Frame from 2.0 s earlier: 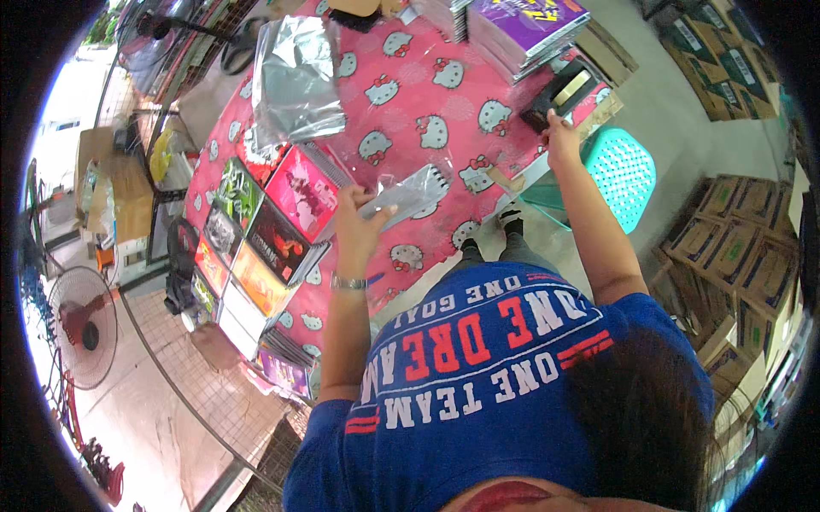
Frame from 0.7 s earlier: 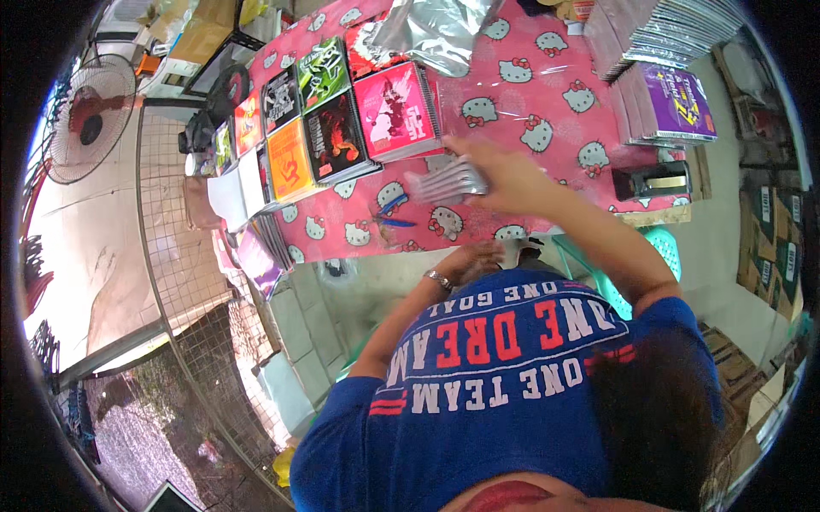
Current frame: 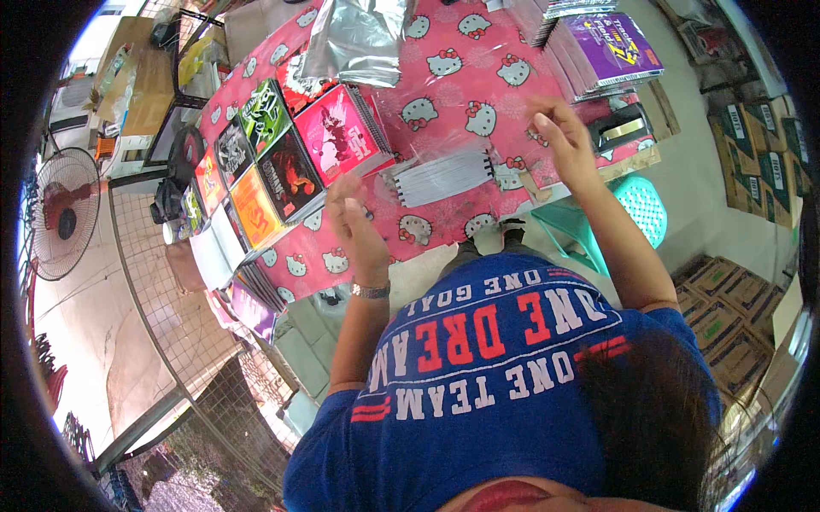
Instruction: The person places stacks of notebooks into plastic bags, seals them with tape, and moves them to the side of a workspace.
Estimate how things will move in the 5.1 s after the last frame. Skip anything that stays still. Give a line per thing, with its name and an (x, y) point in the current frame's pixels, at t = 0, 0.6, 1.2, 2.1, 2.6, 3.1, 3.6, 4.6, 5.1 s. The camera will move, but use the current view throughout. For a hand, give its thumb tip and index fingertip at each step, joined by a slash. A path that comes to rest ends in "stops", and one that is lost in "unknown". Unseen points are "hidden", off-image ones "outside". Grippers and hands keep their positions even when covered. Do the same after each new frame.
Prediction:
left hand: (364, 198)/(355, 177) (395, 189)/(389, 161) (453, 208)/(445, 179) (470, 212)/(465, 174) (440, 213)/(447, 197) (424, 180)/(424, 160) (421, 187)/(419, 175) (419, 165)/(407, 149) (419, 161)/(417, 162)
right hand: (521, 129)/(511, 123) (498, 130)/(488, 135) (468, 202)/(466, 171) (432, 170)/(440, 162) (459, 131)/(466, 107) (462, 158)/(443, 124) (440, 173)/(426, 132) (412, 141)/(431, 137) (481, 181)/(468, 148)

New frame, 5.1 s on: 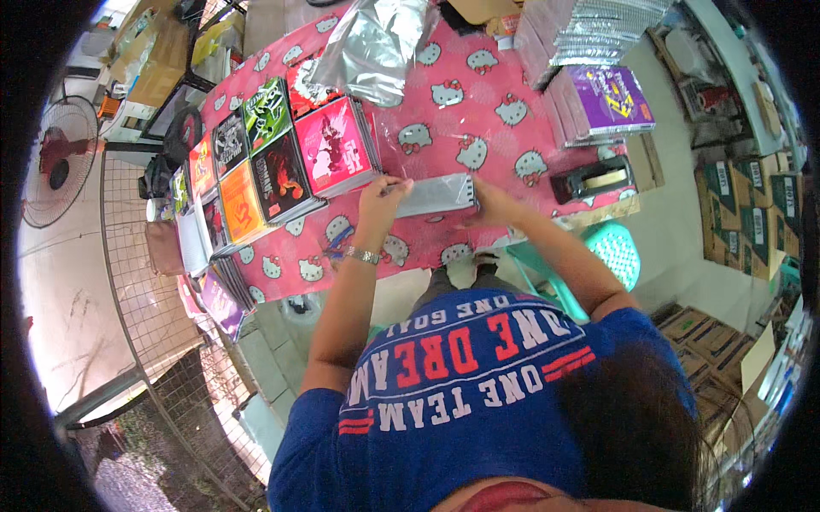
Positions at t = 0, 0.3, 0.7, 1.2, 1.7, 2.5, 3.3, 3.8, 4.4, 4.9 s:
plastic-wrapped stack of spiral notebooks: (433, 196) (480, 145) (614, 88) (617, 95) stops
stack of spiral notebooks with purple front and blue back: (222, 305) (222, 305) (222, 305) (222, 305) (222, 305) (245, 283) (245, 289) (230, 296) stops
clear plastic wrapping sheet: (429, 128) (429, 128) (429, 128) (429, 128) (417, 126) (441, 155) (448, 148) (455, 153) (437, 157) (453, 175)
left hand: (408, 183)/(406, 184) (368, 139)/(378, 134) (397, 235)/(402, 235) (383, 267)/(385, 262) (271, 339)/(275, 335) (233, 288)/(236, 290) (241, 302)/(254, 300) (224, 307)/(230, 299) (231, 315)/(237, 310) (228, 312)/(233, 312)
right hand: (463, 211)/(456, 178) (502, 161)/(523, 124) (642, 102)/(644, 121) (511, 120)/(536, 92) (419, 116)/(419, 94) (460, 186)/(455, 177) (458, 194)/(456, 182) (467, 198)/(461, 180) (438, 190)/(436, 176) (240, 295)/(253, 283)

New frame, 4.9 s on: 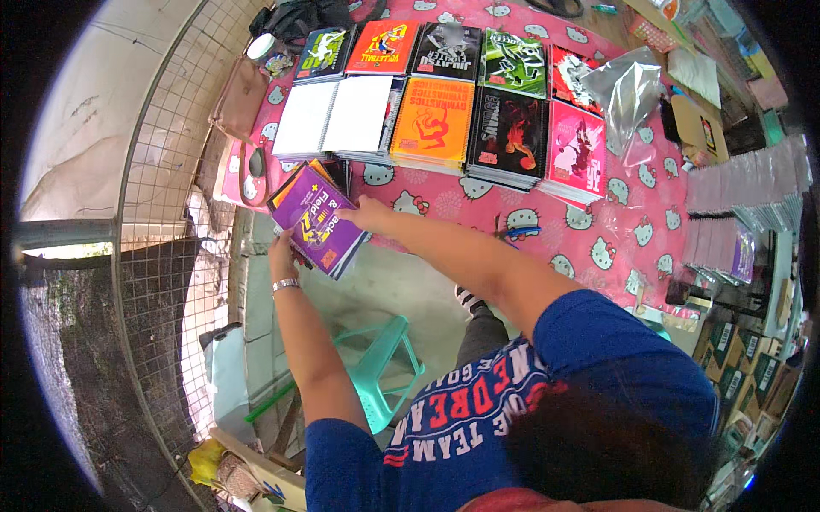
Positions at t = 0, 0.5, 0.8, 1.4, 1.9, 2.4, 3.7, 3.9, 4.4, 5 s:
stack of spiral notebooks with purple front and blue back: (319, 219) (286, 239) (281, 254) (546, 174) (625, 252) (634, 238) (625, 254) (623, 252) (623, 252) (643, 244)
clear plastic wrapping sheet: (621, 237) (621, 237) (621, 237) (648, 245) (679, 253) (679, 253) (679, 253) (679, 253) (679, 253) (648, 250)
left hand: (290, 228)/(292, 231) (264, 250)/(274, 238) (319, 235)/(322, 230) (566, 239)/(557, 230) (632, 254)/(624, 250) (635, 228)/(630, 222) (608, 265)/(620, 248) (608, 264)/(614, 250) (596, 261)/(606, 251) (560, 271)/(582, 262)
right hand: (336, 218)/(350, 213) (304, 253)/(319, 221) (310, 287)/(292, 248) (595, 282)/(607, 254) (633, 277)/(670, 259) (643, 276)/(665, 255) (633, 287)/(654, 271) (629, 287)/(650, 269) (648, 277)/(671, 261) (678, 252)/(663, 256)

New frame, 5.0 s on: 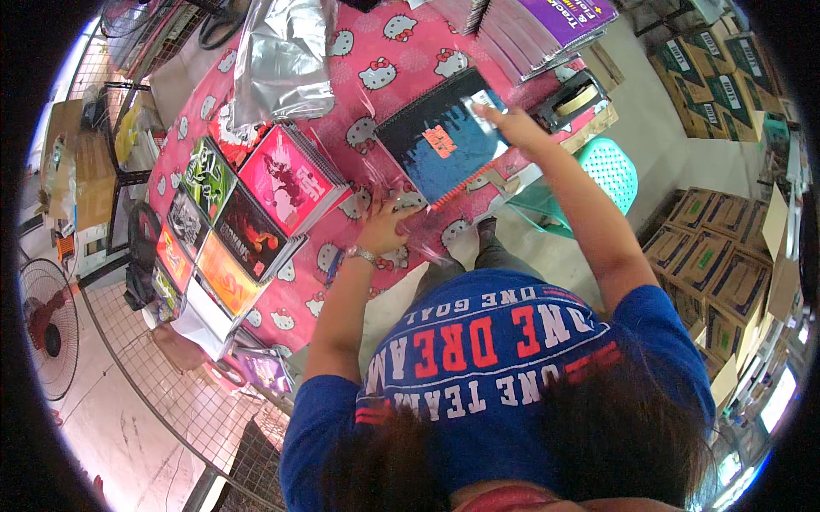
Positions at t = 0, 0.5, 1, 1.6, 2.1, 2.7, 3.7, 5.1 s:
clear plastic wrapping sheet: (410, 179) (421, 170) (418, 174) (434, 175) (443, 148) (435, 144) (424, 121) (444, 137)
left hand: (405, 238)/(417, 209) (427, 276)/(433, 235) (429, 260)/(440, 233) (418, 243)/(422, 232) (375, 197)/(360, 188) (468, 218)/(451, 179) (439, 188)/(433, 162) (428, 161)/(424, 159)
right hand: (476, 106)/(480, 116) (459, 130)/(487, 134) (453, 125)/(484, 132) (491, 225)/(482, 177) (499, 102)/(495, 98) (477, 113)/(474, 122) (415, 103)/(413, 100) (415, 207)/(423, 165)

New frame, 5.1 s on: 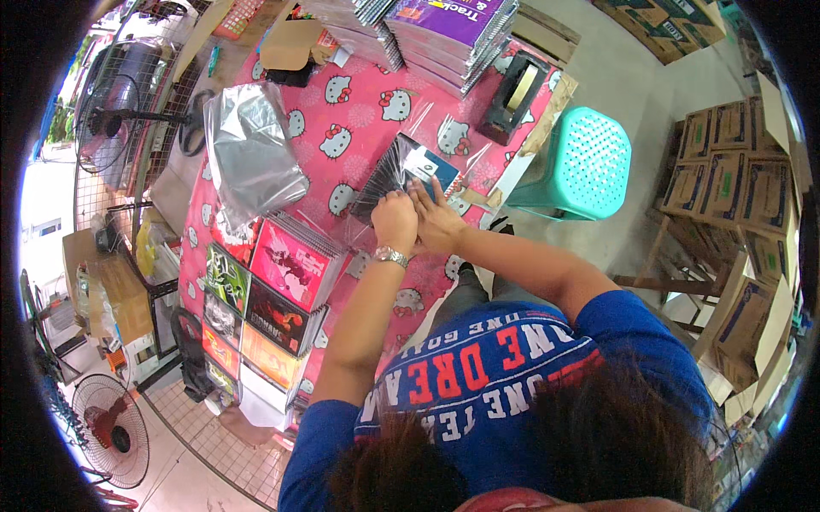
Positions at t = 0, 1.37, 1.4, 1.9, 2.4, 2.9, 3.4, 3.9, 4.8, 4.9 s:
stack of spiral notebooks with purple front and blue back: (405, 183) (400, 187) (399, 188) (394, 191) (399, 191) (399, 191) (388, 188) (378, 211) stops
clear plastic wrapping sheet: (405, 183) (399, 187) (399, 188) (393, 191) (399, 191) (399, 191) (388, 185) (378, 208) (389, 200) (383, 202)
left hand: (407, 206)/(403, 205) (426, 226)/(401, 204) (426, 226)/(402, 204) (424, 248)/(402, 226) (360, 226)/(329, 223) (347, 169)/(351, 186) unknown
right hand: (410, 252)/(404, 211) (409, 205)/(410, 196) (413, 205)/(413, 195) (417, 201)/(414, 177) (415, 210)/(408, 186) (409, 254)/(371, 233) (417, 210)/(428, 144) (390, 110)/(384, 102) (445, 203)/(420, 185) (441, 197)/(415, 180)

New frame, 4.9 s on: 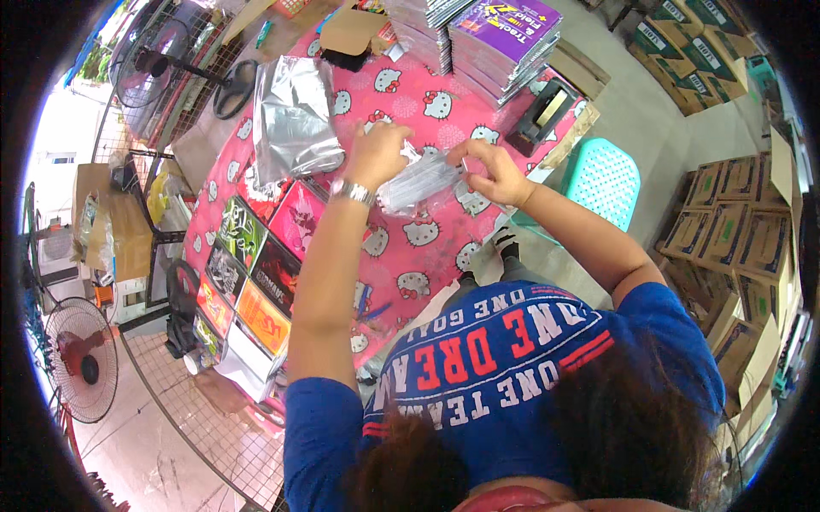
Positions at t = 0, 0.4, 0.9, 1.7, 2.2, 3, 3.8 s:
left hand: (407, 158)/(408, 142) (343, 164)/(342, 165) (378, 219)/(375, 209) (465, 228)/(428, 186) (454, 218)/(436, 179) (425, 216)/(425, 194) (410, 209)/(405, 191)
right hand: (472, 183)/(452, 163) (461, 204)/(434, 185) (474, 212)/(438, 196) (532, 130)/(530, 135) (486, 151)/(485, 150) (429, 151)/(439, 131) (426, 205)/(396, 172)

